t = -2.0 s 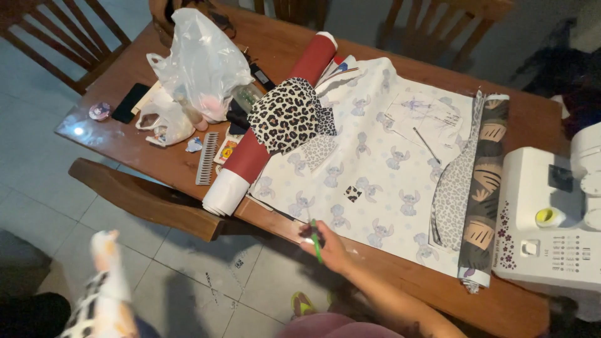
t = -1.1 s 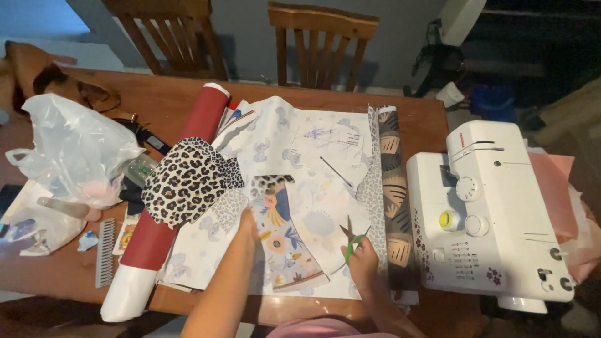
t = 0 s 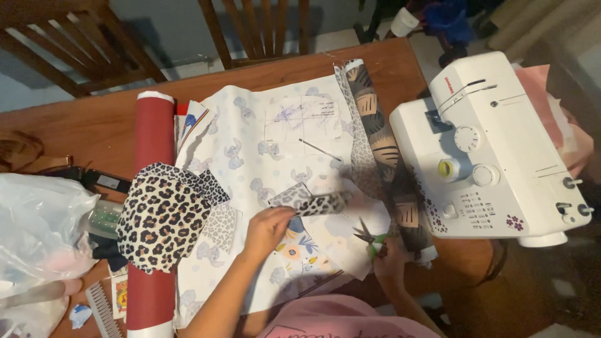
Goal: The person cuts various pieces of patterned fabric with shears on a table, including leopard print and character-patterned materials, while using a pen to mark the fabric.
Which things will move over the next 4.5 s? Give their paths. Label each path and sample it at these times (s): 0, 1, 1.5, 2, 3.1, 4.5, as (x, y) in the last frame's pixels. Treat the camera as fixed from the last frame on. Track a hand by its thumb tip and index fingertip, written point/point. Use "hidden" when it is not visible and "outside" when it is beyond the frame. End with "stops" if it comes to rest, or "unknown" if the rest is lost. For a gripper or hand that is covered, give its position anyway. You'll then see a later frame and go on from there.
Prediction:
green-handled scissors: (370, 238) (377, 238) (355, 221) (363, 214) (359, 204) (352, 246)
floral fabric piece with white backing: (331, 237) (327, 217) (292, 193) (293, 197) (283, 200) (303, 207)
large-spot leopard fabric offcut: (315, 203) (308, 266) stops
tiny leopard print square scrap: (293, 260) (293, 260) (293, 260) (308, 270) hidden hidden
left hand: (289, 217)/(295, 212) (260, 222)/(254, 211) (235, 192)/(241, 197) (308, 277)/(308, 267) (290, 275)/(274, 264) (320, 256)/(324, 256)
right hand: (368, 248)/(374, 245) (382, 252)/(384, 246) (345, 226)/(358, 215) (356, 218)/(357, 215) (341, 215)/(346, 205) (343, 256)/(352, 247)

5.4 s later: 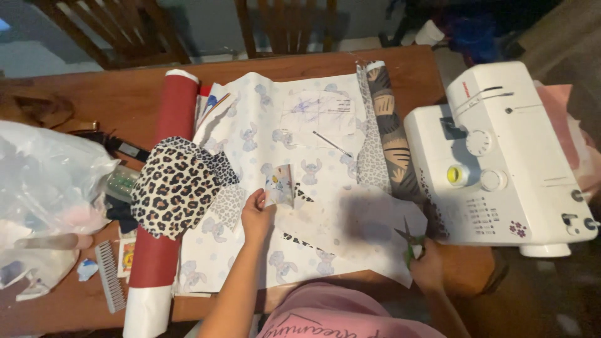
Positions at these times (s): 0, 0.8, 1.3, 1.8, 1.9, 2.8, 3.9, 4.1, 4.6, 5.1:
green-handled scissors: (410, 243) (406, 241) (407, 246) (411, 245) (410, 245) (418, 247) (416, 245) (417, 243) (413, 242) (424, 241)
floral fabric piece with white backing: (343, 223) (346, 228) (360, 233) (346, 214) (345, 214) (371, 216) (361, 217) (357, 212) (358, 211) (350, 221)
small-spot leopard fabric strip: (225, 188) (215, 181) (337, 250) (342, 242) (337, 239) (346, 240) stops
rounded leopard print fabric piece: (174, 188) (174, 188) (174, 188) (174, 188) (174, 188) (174, 190) (117, 197) stops
left hand: (268, 201)/(261, 192) (209, 200)/(209, 192) (329, 249)/(336, 246) (297, 217)/(298, 214) (288, 215)/(289, 213) (211, 203)/(182, 176) (239, 209)/(220, 200) (242, 195)/(215, 189) (309, 229)/(307, 220) (350, 278)/(349, 233)

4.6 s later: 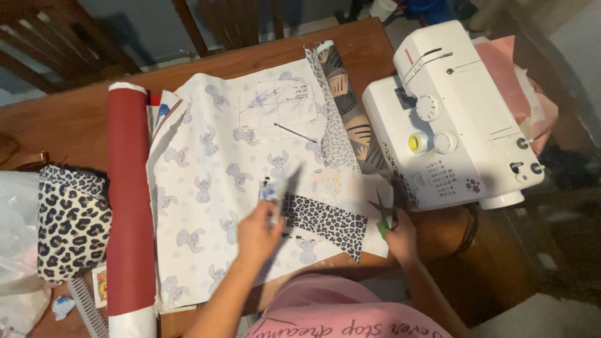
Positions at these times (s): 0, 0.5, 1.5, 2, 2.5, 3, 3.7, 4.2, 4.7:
green-handled scissors: (384, 213) (392, 210) (390, 211) (379, 229) (344, 220) (308, 221) (356, 188) (356, 185) (351, 188)
floral fabric piece with white backing: (329, 192) (322, 205) (337, 201) (310, 213) (281, 197) (245, 195) (214, 178) stops
large-spot leopard fabric offcut: (297, 237) (297, 237) (267, 230) (251, 227) (206, 198) (175, 164) (145, 183) stops
small-spot leopard fabric strip: (324, 222) (324, 222) (324, 222) (324, 222) (279, 218) (218, 219) (204, 214) stops
white Stitch character fabric sheet: (230, 183) (230, 183) (230, 183) (230, 183) (230, 183) (230, 183) (258, 176) (266, 176) (265, 176)
leaf-print roll with leopard fabric layer: (346, 115) (346, 115) (346, 115) (346, 115) (346, 115) (346, 115) (372, 135) stops
left hand: (279, 219)/(275, 211) (329, 258)/(321, 216) (299, 230)/(288, 204) (274, 219)/(276, 222) (242, 202)/(242, 192) (189, 186)/(189, 180) (181, 206)/(173, 193) (188, 207)/(185, 203) (201, 228)/(187, 232)
right hand: (380, 220)/(390, 211) (377, 217)/(381, 215) (374, 222)/(381, 214) (377, 238)/(378, 225) (345, 230)/(341, 216) (307, 234)/(318, 221) (364, 198)/(373, 182) (363, 197)/(371, 183) (361, 200)/(365, 185)

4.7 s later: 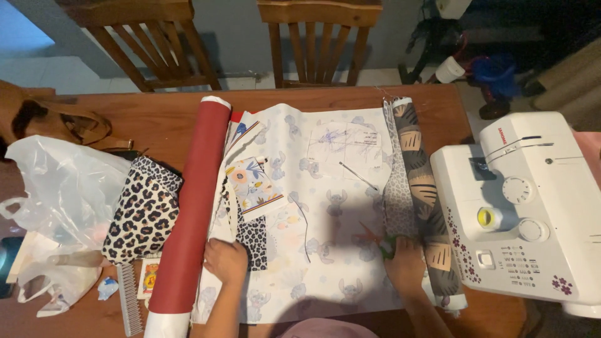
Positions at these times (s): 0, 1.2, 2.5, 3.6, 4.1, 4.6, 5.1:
green-handled scissors: (384, 243) (366, 239) (387, 255) (427, 244) (417, 249) (418, 253) (381, 267)
white Stitch character fabric sheet: (305, 211) (289, 215) (224, 222) stops
leaf-print roll with leopard fabric layer: (418, 197) (414, 199) (399, 218) (404, 225) (408, 223) (396, 225) (390, 222)
left hand: (232, 245)/(218, 245) (188, 230)/(185, 238) (338, 235)/(337, 234) (303, 255)/(305, 248) (301, 267)/(305, 252) (295, 238)/(293, 234) (290, 238)/(291, 240)
right hand: (392, 258)/(400, 244) (378, 247)/(382, 248) (385, 262)/(412, 253) (423, 264)/(440, 242) (415, 259)/(435, 246) (420, 260)/(435, 255) (391, 274)/(400, 263)

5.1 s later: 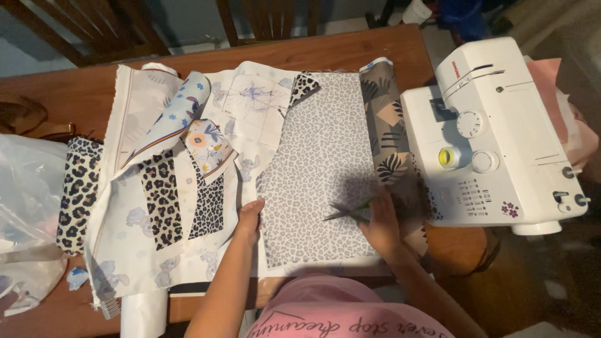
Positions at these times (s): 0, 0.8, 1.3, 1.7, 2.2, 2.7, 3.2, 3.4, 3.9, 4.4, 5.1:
green-handled scissors: (351, 213) (308, 215) (288, 221) (292, 231) (287, 256) (302, 238) (312, 238) (312, 237) (310, 239) (310, 234) (341, 199)
rounded leopard print fabric piece: (79, 194) (79, 194) (79, 194) (79, 194) (79, 194) (79, 194) (89, 195) (93, 191) (61, 210) (70, 211) outside
leaf-print roll with leopard fabric layer: (357, 169) (343, 170) (343, 175) (341, 179) (338, 181) (313, 205) stops
left hand: (263, 199)/(265, 202) (265, 232)/(269, 230) (273, 252)/(269, 259) (267, 257)/(268, 257) (261, 251)/(263, 255) (183, 251)/(185, 241) (82, 242)/(78, 250) (78, 237)/(69, 246) (1, 218)/outside (21, 223)/outside (281, 232)/(294, 231)
right hand: (361, 219)/(368, 206) (304, 230)/(316, 212) (282, 237)/(291, 220) (291, 243)/(295, 229) (290, 266)/(290, 243) (297, 251)/(306, 236) (308, 243)/(312, 226) (304, 245)/(310, 236) (299, 249)/(309, 231) (302, 247)/(308, 225) (335, 209)/(330, 211)

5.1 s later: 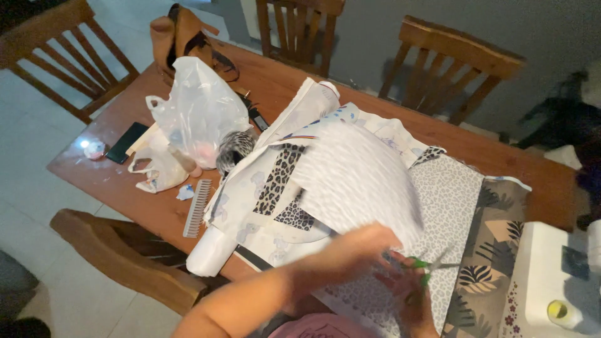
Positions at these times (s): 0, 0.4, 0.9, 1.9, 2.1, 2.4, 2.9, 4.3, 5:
green-handled scissors: (424, 266) (431, 281) (430, 279) (333, 209) (333, 196) hidden hidden (326, 237) hidden
white Stitch character fabric sheet: (263, 202) (263, 202) (263, 202) (305, 189) (318, 173) (335, 202) (336, 209) (341, 185) (383, 188)
red fabric roll with white ends: (211, 252) (211, 252) (211, 252) (211, 252) (211, 252) (211, 252) (246, 229) (292, 179) (297, 170)
paper pattern with pen scribbles: (397, 149) (397, 149) (397, 149) (397, 149) (397, 149) (397, 149) (397, 149) (397, 149) (444, 149)
left hand: (377, 253)/(388, 260) (334, 252)/(348, 246) (297, 207)/(303, 194) (250, 214)/(236, 205) (287, 244)/(287, 228) (301, 240)/(296, 228) (280, 211)/(269, 213) (286, 204)/(272, 191) (344, 287)/(356, 268)
right hand: (415, 271)/(406, 270) (415, 288)/(434, 283) (424, 292)/(444, 288) (344, 226)/(350, 212) (338, 210)/(339, 200) (343, 222)/(353, 225) (350, 239)/(353, 236) (357, 239)/(364, 227) (418, 184)/(421, 172)

